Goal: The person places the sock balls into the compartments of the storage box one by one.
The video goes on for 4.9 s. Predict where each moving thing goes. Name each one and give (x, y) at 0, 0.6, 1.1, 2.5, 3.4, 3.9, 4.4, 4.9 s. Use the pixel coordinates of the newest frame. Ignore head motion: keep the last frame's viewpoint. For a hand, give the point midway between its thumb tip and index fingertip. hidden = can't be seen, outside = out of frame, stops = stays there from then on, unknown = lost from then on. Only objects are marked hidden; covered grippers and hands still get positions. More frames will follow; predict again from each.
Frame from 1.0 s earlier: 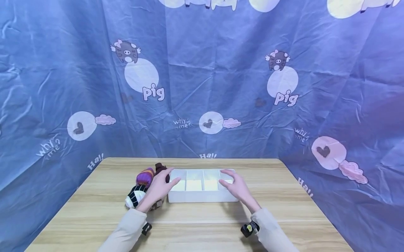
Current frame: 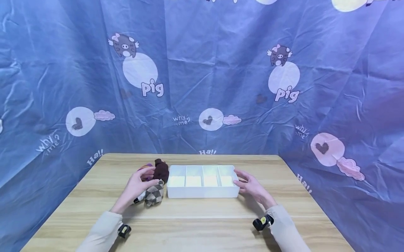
black and white sock ball: (138, 196) (138, 196) (131, 193) (130, 193) (137, 181) (143, 177) (150, 174) (159, 173)
left hand: (159, 176) (146, 183) (138, 187) (134, 191) (138, 178) (145, 174) (152, 171) (162, 170)

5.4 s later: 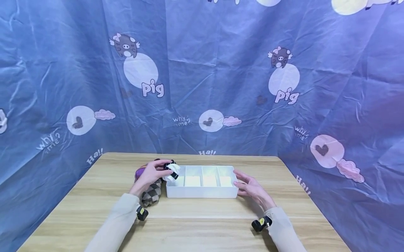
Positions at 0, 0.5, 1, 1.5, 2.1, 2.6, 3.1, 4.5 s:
black and white sock ball: (171, 172) (176, 175) (176, 179) (174, 181) stops
beige argyle sock ball: (151, 193) (151, 193) (151, 193) (151, 193) (151, 193) (151, 193) (151, 193) (155, 180)
left hand: (174, 168) (179, 169) (182, 173) (180, 174) (171, 174) (164, 182) (160, 191) (162, 179)

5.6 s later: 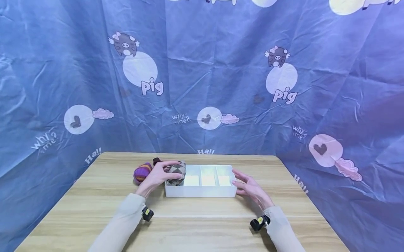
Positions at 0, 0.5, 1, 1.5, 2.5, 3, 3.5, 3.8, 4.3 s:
beige argyle sock ball: (176, 173) (186, 172) (188, 172) (190, 174) (191, 177) stops
left hand: (183, 171) (194, 168) (198, 169) (199, 172) (194, 171) (181, 171) (166, 170) (156, 166) (150, 165)

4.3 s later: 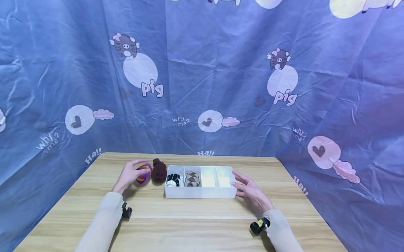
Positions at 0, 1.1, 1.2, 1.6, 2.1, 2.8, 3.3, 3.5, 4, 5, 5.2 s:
purple sock ball with orange stripes: (143, 174) (140, 177) (140, 178) (143, 177) (147, 170) (164, 168) (173, 167) (176, 167) (184, 168) (197, 169) (200, 170)
left hand: (149, 167) (146, 173) (147, 173) (148, 171) (151, 165) (169, 164) (178, 163) (180, 163) (189, 164) (202, 163) (206, 165)

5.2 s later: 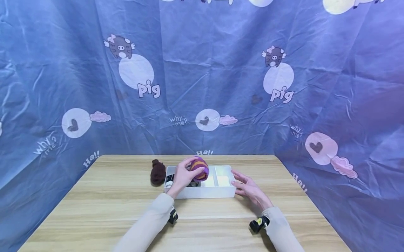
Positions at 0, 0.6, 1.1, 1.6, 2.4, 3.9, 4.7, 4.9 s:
purple sock ball with orange stripes: (199, 169) (207, 173) (208, 175) stops
left hand: (205, 164) (213, 169) (217, 173) (214, 175) (215, 173) (175, 167) (160, 165) (160, 167)

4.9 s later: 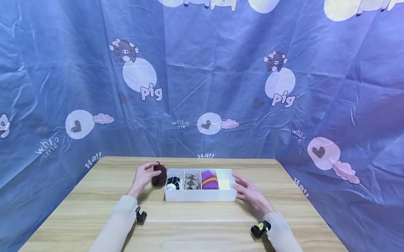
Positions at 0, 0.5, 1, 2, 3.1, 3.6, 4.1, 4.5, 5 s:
dark brown sock ball: (159, 176) (158, 174) (159, 174) (157, 166) (188, 163) (203, 168) (214, 171) (219, 174) (224, 175)
left hand: (161, 169) (163, 169) (164, 171) (161, 161) (195, 158) (208, 164) (219, 166) (225, 168) (229, 170)

